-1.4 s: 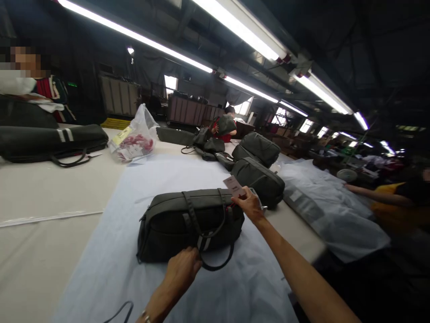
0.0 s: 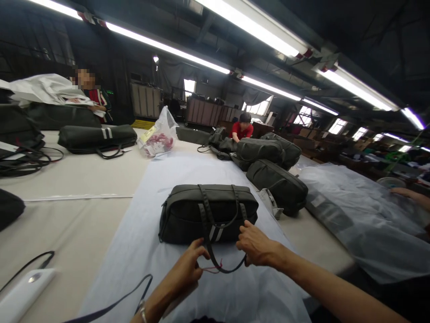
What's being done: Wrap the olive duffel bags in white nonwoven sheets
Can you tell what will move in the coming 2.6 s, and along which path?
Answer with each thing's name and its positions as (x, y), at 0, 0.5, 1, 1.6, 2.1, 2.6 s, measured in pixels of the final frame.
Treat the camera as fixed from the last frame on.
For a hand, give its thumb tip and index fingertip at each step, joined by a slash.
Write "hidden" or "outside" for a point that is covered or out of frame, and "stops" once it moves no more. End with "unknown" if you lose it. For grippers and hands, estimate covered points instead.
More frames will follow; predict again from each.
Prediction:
left hand: (196, 272)/(207, 260) (172, 189)/(174, 188) (207, 192)/(210, 190) (217, 205)/(223, 198) unknown
right hand: (241, 261)/(241, 255) (235, 193)/(238, 197) (234, 157)/(232, 154) (220, 177)/(220, 179) (224, 179)/(225, 179) (226, 182)/(224, 183)

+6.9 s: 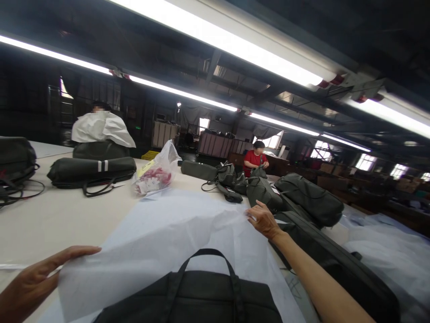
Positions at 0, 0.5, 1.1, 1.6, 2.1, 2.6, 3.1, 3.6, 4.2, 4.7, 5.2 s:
white nonwoven sheet: (171, 247) (167, 266) outside outside (165, 316) (170, 322) outside outside outside outside outside
right hand: (249, 216)/(245, 215) outside outside outside outside/(256, 308) outside outside outside outside outside outside

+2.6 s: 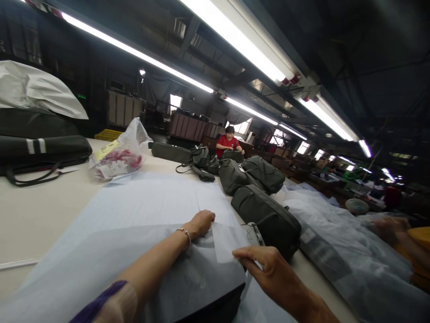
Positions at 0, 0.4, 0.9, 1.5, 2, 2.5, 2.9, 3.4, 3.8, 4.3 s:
white nonwoven sheet: (158, 274) (151, 279) (163, 295) (172, 288) (170, 283) (155, 292) (161, 285) (161, 312) outside (162, 318)
left hand: (214, 224)/(213, 222) (208, 243)/(212, 244) (187, 322)/(209, 308) (213, 305)/(230, 299) (214, 300)/(235, 284) (235, 305)/(243, 278) (234, 311)/(241, 274) (228, 300)/(242, 273) stops
right hand: (240, 259)/(230, 254) outside/(232, 321) outside outside (242, 322)/(229, 310) (233, 308)/(228, 300) (234, 308)/(232, 312) outside outside outside

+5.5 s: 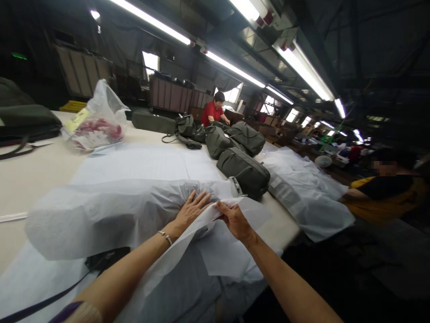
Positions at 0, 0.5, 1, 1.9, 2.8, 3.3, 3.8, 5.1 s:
white nonwoven sheet: (158, 224) (171, 202) (165, 201) (151, 230) (145, 223) (149, 219) stops
left hand: (207, 214)/(214, 203) (196, 187)/(200, 186) (169, 233)/(171, 199) (54, 266)/(73, 262) (1, 253)/(27, 241) (24, 212)/(25, 227) (32, 273)/(34, 291) (188, 208)/(197, 196)
right hand: (217, 202)/(214, 209) (204, 178)/(201, 187) (200, 178)/(199, 184) (201, 189)/(202, 184) (199, 185)/(201, 184) (198, 183)/(199, 186) (200, 184)/(202, 185) (199, 178)/(197, 183)

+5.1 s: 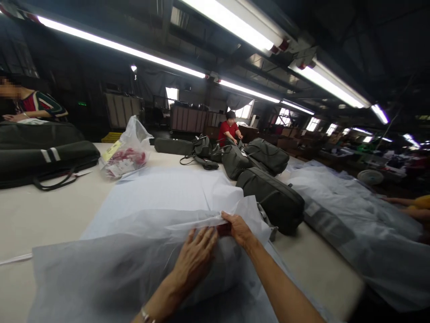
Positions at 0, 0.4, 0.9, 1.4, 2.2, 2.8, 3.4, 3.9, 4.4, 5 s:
white nonwoven sheet: (171, 265) (182, 258) (188, 252) (188, 248) (198, 246) (198, 250) (220, 236) (216, 240) (199, 250) (198, 245)
piece of clear tape: hidden hidden hidden hidden hidden hidden hidden (281, 225) (255, 220) (216, 212)
left hand: (212, 251)/(221, 235) (205, 217)/(203, 210) (215, 211)/(211, 214) (217, 212)/(214, 215) (219, 212)/(213, 216) (221, 210)/(215, 214) (219, 213)/(209, 220) (220, 214)/(213, 220) (218, 218)/(216, 218) (220, 215)/(218, 215)
right hand: (222, 210)/(220, 217) (227, 212)/(223, 213) (230, 213)/(226, 213) (275, 239)/(280, 235) (273, 270)/(267, 266) (279, 279)/(271, 267) (270, 219)/(272, 223) (282, 225)/(283, 229) (285, 231)/(293, 233) (222, 219)/(222, 217)

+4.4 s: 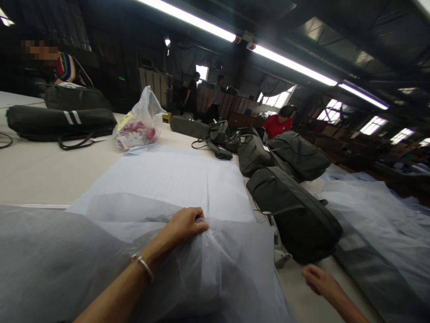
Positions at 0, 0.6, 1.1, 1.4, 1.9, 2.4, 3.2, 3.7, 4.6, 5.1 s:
white nonwoven sheet: (165, 265) (166, 256) (169, 244) (168, 244) (161, 256) (165, 254) (171, 241) (172, 237) (90, 291) (57, 296)
piece of clear tape: (256, 238) (202, 217) (204, 221) (205, 223) (204, 228) (211, 235) (211, 226) (205, 225) hidden hidden
left hand: (203, 226)/(200, 225) (207, 222)/(205, 221) (203, 221)/(206, 219) (209, 256)/(209, 233) (203, 244)/(205, 234) (208, 247)/(211, 229) (207, 249)/(207, 234) unknown
right hand: (296, 265)/(308, 273) (207, 230)/(208, 225) (205, 234)/(207, 224) (205, 222)/(203, 215) (225, 232)/(203, 221) (219, 238)/(205, 225) (218, 208)/(206, 215) (198, 228)/(190, 197) (132, 233)/(142, 208) outside/(39, 273)

